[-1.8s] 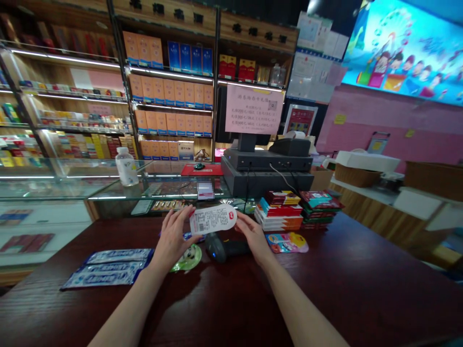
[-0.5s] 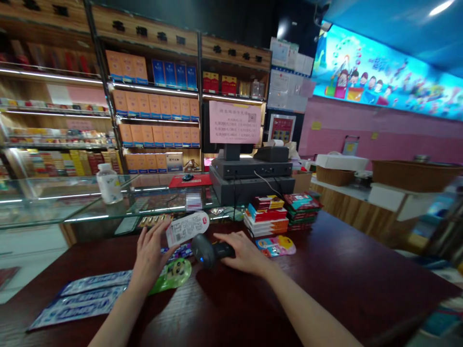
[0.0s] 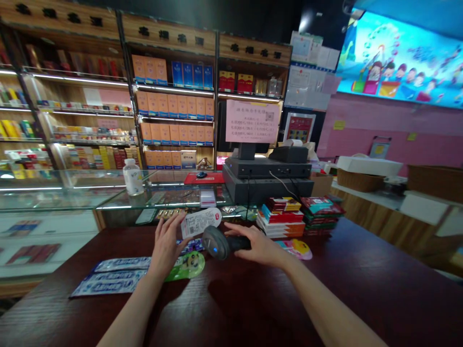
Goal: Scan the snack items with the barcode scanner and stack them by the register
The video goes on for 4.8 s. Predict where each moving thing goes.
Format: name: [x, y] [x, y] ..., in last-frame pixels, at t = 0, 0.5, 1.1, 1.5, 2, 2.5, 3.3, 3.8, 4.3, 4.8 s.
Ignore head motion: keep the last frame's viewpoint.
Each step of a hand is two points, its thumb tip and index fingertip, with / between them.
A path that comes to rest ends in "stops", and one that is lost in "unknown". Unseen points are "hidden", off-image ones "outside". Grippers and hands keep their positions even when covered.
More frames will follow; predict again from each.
black handheld barcode scanner: [224, 244] [223, 247] [225, 249] [224, 258] stops
green and orange oval snack pack: [200, 222] [200, 222] [201, 222] [204, 222] [213, 225] [223, 227] [248, 226] [277, 231] [295, 242] [294, 246]
left hand: [189, 234]/[184, 215] [189, 235]/[184, 215] [189, 235]/[185, 216] [191, 233]/[186, 215] [200, 237]/[195, 218] [209, 239]/[202, 216] [233, 228]/[231, 225] [261, 234]/[262, 227] [276, 247]/[281, 243] [275, 255]/[277, 238]
right hand: [236, 254]/[224, 224] [236, 257]/[223, 230] [238, 260]/[225, 230] [236, 267]/[225, 244] [240, 228]/[237, 215] [241, 227]/[239, 222] [268, 227]/[264, 220] [298, 240]/[293, 228] [316, 241]/[310, 234] [319, 254]/[309, 235]

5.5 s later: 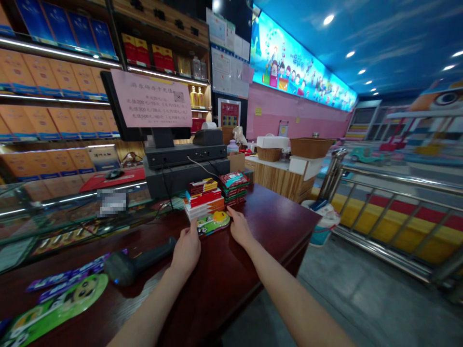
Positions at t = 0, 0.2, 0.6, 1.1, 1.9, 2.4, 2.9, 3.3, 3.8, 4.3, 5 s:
green panda oval snack pack: [61, 308] [61, 308] [61, 308] [61, 308] [61, 308] [61, 308] [61, 308] [43, 317] [25, 300] [79, 252] [117, 234]
left hand: [193, 239]/[197, 220] [193, 239]/[197, 220] [190, 239]/[194, 219] [173, 238]/[179, 217] [69, 268]/[83, 243] [48, 288]/[63, 261] [44, 296]/[58, 274] [43, 297]/[60, 275] [12, 295]/[17, 273] [66, 277]/[47, 246] [99, 256]/[88, 239]
right hand: [235, 224]/[226, 207] [235, 224]/[227, 206] [236, 224]/[228, 205] [229, 221]/[217, 205] [155, 237]/[136, 224] [94, 265]/[77, 254] [66, 317]/[59, 283] [63, 320]/[54, 282] [62, 296]/[45, 255] [117, 249]/[100, 215] [148, 234]/[142, 209]

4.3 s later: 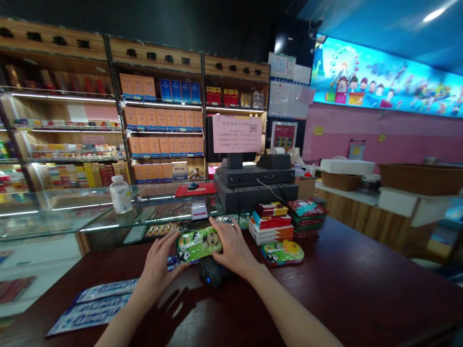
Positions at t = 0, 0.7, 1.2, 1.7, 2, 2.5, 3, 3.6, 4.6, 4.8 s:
black handheld barcode scanner: [215, 273] [215, 273] [215, 273] [215, 273] [215, 273] [215, 273] [215, 273] [218, 268] [217, 263] [217, 262]
green panda oval snack pack: [199, 244] [218, 237] [209, 235] [218, 240] [219, 239] [215, 235] [214, 241] [201, 237] [193, 234] [194, 234]
left hand: [184, 259]/[179, 233] [202, 251]/[199, 235] [196, 250]/[190, 241] [201, 257]/[195, 245] [198, 247]/[196, 242] [203, 251]/[192, 225] [201, 258]/[200, 233] [191, 253]/[186, 231] [183, 251]/[174, 232] [184, 250]/[176, 232]
right hand: [215, 250]/[210, 219] [233, 244]/[234, 220] [237, 244]/[235, 222] [237, 241]/[234, 225] [236, 239]/[233, 230] [233, 234]/[231, 234] [232, 236]/[230, 235] [230, 274]/[225, 240] [228, 273]/[220, 242] [228, 275]/[220, 241]

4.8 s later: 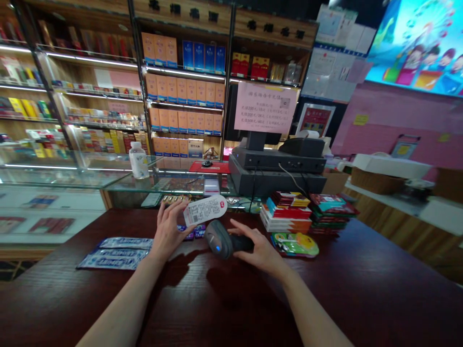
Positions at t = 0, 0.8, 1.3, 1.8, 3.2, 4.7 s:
black handheld barcode scanner: [226, 241] [225, 246] [222, 248] [230, 255] stops
green panda oval snack pack: [205, 209] [204, 210] [207, 211] [226, 221] [246, 218] [309, 244]
left hand: [194, 223]/[187, 204] [194, 223]/[187, 206] [195, 224]/[189, 208] [209, 233]/[208, 214] [227, 224]/[226, 204] [280, 254]/[281, 244]
right hand: [234, 255]/[230, 221] [234, 259]/[228, 223] [230, 260]/[224, 231] [248, 220]/[244, 209] [266, 221]/[262, 214] [328, 242]/[317, 240]

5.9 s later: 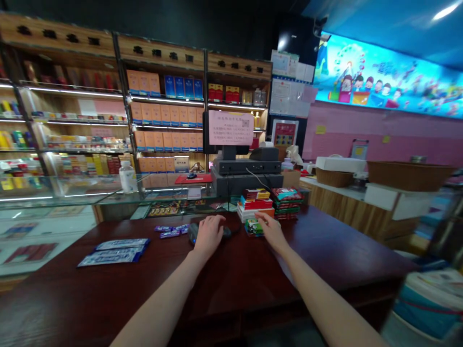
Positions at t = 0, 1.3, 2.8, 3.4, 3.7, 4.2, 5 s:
long blue and white snack packet: [122, 244] [122, 244] [128, 240] [162, 217] [178, 215] [196, 212] [206, 216]
left hand: [220, 228]/[225, 222] [119, 244]/[124, 235] [108, 243]/[113, 242] [140, 220]/[145, 220] [160, 215]/[164, 214] [177, 215]/[179, 210] [190, 221]/[194, 212]
right hand: [259, 219]/[254, 215] [172, 226]/[164, 221] [153, 236]/[145, 238] [181, 212]/[174, 212] [197, 210]/[191, 209] [214, 211]/[215, 209] [222, 212]/[222, 211]

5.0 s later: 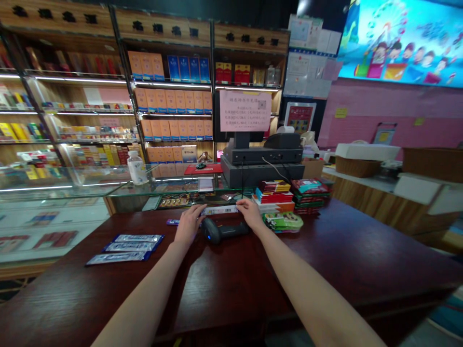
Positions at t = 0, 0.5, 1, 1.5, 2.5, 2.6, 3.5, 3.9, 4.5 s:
long blue and white snack packet: [220, 210] [219, 212] [212, 212] [204, 213] [196, 213] [196, 212] [196, 213] [198, 213] [202, 212]
left hand: [203, 216]/[207, 206] [199, 217]/[208, 206] [198, 216]/[203, 207] [192, 217]/[196, 208] [184, 218]/[188, 208] [183, 218]/[187, 208] [183, 218]/[186, 208] [185, 218]/[188, 208] [188, 217]/[192, 207]
right hand: [237, 207]/[237, 205] [235, 209]/[234, 207] [226, 209]/[225, 207] [229, 226]/[224, 214] [232, 233]/[221, 215] [232, 233]/[221, 214] [232, 235]/[219, 216] [227, 240]/[214, 222] [229, 215]/[225, 206]

